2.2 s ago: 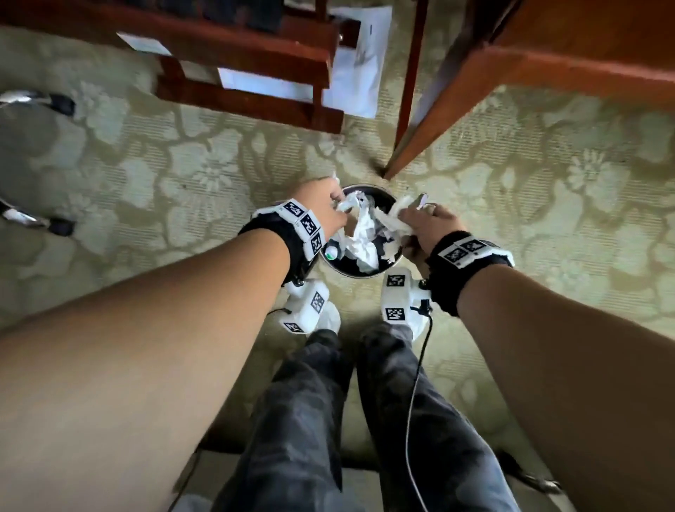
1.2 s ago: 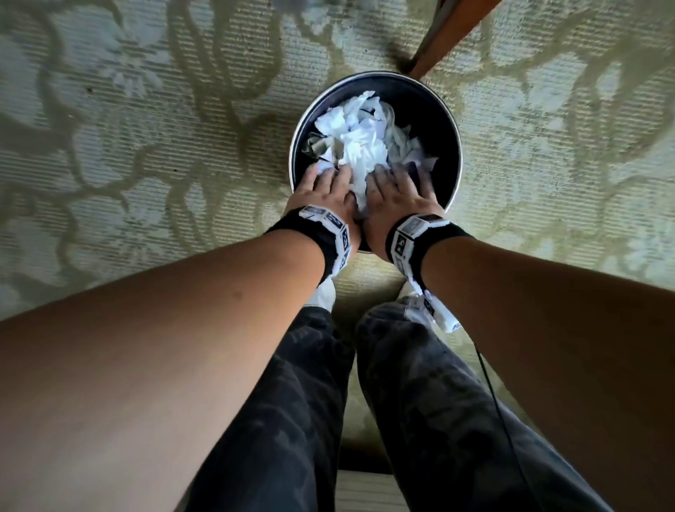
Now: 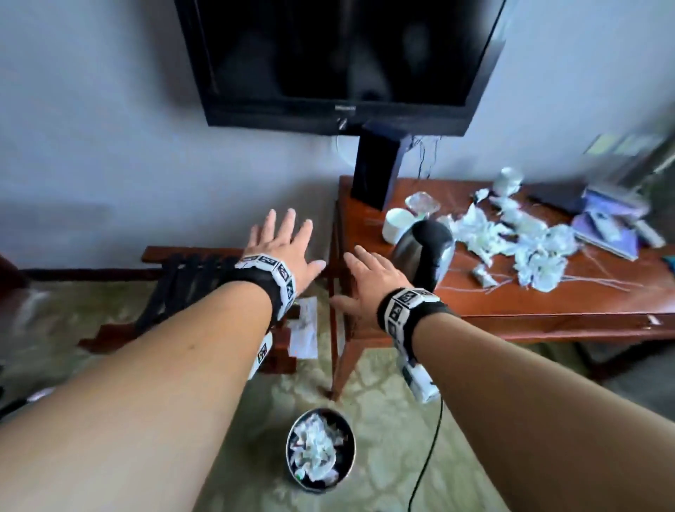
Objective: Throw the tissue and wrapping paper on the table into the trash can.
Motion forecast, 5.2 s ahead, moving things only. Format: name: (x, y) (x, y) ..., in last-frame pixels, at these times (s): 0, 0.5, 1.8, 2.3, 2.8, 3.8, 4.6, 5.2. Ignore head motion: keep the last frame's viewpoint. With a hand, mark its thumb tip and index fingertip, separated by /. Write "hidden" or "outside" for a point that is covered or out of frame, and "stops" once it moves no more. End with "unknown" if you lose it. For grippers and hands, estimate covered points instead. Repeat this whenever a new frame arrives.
crumpled tissue with paper scrap: (505, 206) (505, 206) (505, 206) (505, 206) (505, 206) (504, 203) (483, 213) (486, 210)
white face mask: (521, 221) (521, 221) (521, 221) (521, 221) (521, 221) (536, 204) (523, 202) (526, 197)
left hand: (322, 258)/(308, 218) (535, 188)/(518, 126) (583, 206)/(569, 167) (521, 173)/(507, 149) (500, 184)/(483, 168) (504, 195)/(497, 188) (482, 204)/(482, 199) (488, 199)/(491, 205)
right hand: (331, 297)/(347, 248) (620, 205)/outside outside (609, 187)/(611, 173) (559, 205)/(553, 207) (546, 202)/(542, 201) (527, 201)/(526, 197) (533, 195)/(529, 195)

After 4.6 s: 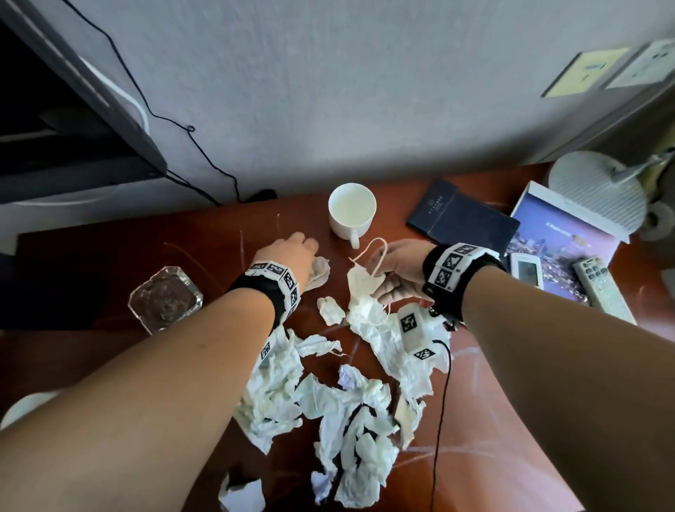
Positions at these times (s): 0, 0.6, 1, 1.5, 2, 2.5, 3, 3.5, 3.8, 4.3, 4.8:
crumpled tissue with paper scrap: (317, 272) (309, 281) (270, 279) (253, 297) (255, 285) (246, 275) outside outside outside outside outside
white face mask: (365, 282) (368, 274) (319, 293) (324, 311) (359, 232) (446, 250) outside outside outside outside outside
left hand: (301, 269)/(309, 250) (299, 274)/(307, 283) (256, 272)/(264, 271) (240, 304)/(252, 297) (238, 289)/(253, 280) (226, 280)/(242, 283) outside outside outside outside outside
right hand: (374, 277)/(369, 272) (383, 270)/(374, 272) (324, 293)/(328, 283) (331, 303)/(318, 295) (358, 250)/(362, 239) (437, 297)/(453, 297) outside outside outside outside outside

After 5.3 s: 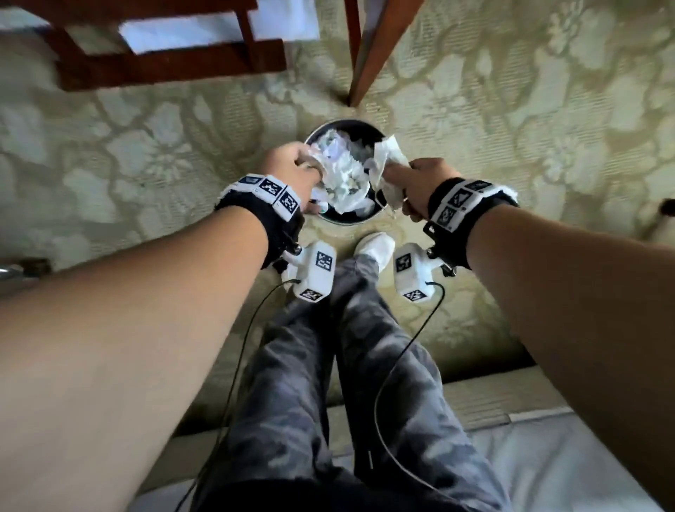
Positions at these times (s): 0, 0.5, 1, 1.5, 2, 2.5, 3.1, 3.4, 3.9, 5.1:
crumpled tissue with paper scrap: (316, 165) (333, 164) (331, 168) (333, 160) hidden hidden hidden hidden hidden hidden
white face mask: (387, 164) (363, 143) (363, 143) (363, 143) (363, 143) (363, 143) hidden hidden hidden hidden
left hand: (312, 176)/(322, 165) (338, 206)/(332, 166) (344, 213)/(345, 187) (339, 208)/(343, 172) (325, 2)/outside unknown
right hand: (385, 162)/(398, 187) (358, 186)/(366, 173) (352, 188)/(351, 157) (373, 190)/(376, 178) (486, 83)/outside unknown

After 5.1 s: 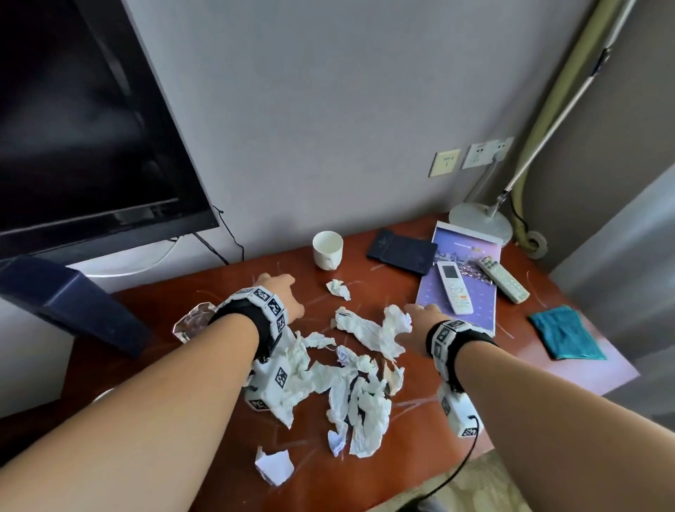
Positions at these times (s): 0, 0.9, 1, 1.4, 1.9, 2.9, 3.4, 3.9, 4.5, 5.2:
small crumpled white tissue: (337, 288) (337, 288) (337, 288) (339, 287) (326, 305) (333, 329) (358, 345) (330, 289) (330, 232) (297, 386)
long crumpled white tissue: (374, 329) (343, 320) (366, 302) (397, 306) (387, 324) (374, 366) (379, 360) (386, 296) (422, 227) (513, 395)
left hand: (298, 308)/(290, 279) (307, 308)/(305, 286) (315, 305)/(314, 282) (333, 311)/(349, 287) (323, 304)/(325, 308) (322, 334)/(326, 330) (342, 351)/(348, 348) (322, 295)/(313, 289) (319, 244)/(311, 235) (266, 430)/(253, 406)
right hand: (397, 336)/(408, 307) (365, 322)/(359, 318) (380, 307)/(373, 304) (418, 312)/(390, 296) (405, 321)/(395, 319) (387, 379)/(378, 353) (391, 374)/(388, 365) (389, 319)/(393, 317) (430, 253)/(433, 251) (522, 447)/(520, 423)

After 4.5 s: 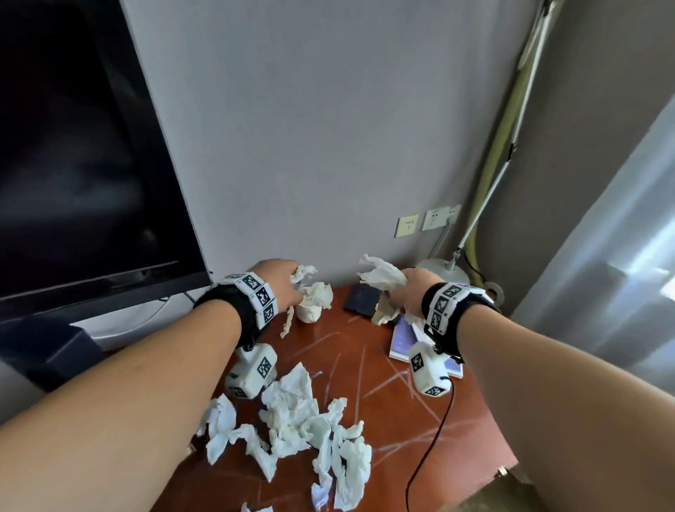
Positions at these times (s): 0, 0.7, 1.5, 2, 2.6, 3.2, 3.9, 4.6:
small crumpled white tissue: (310, 285) (287, 414) outside hidden outside outside outside outside
long crumpled white tissue: (383, 278) (441, 382) outside outside outside outside outside outside
left hand: (301, 295)/(295, 288) (264, 434)/(253, 417) outside unknown
right hand: (392, 299)/(394, 297) (458, 433)/(457, 418) outside outside outside outside outside outside

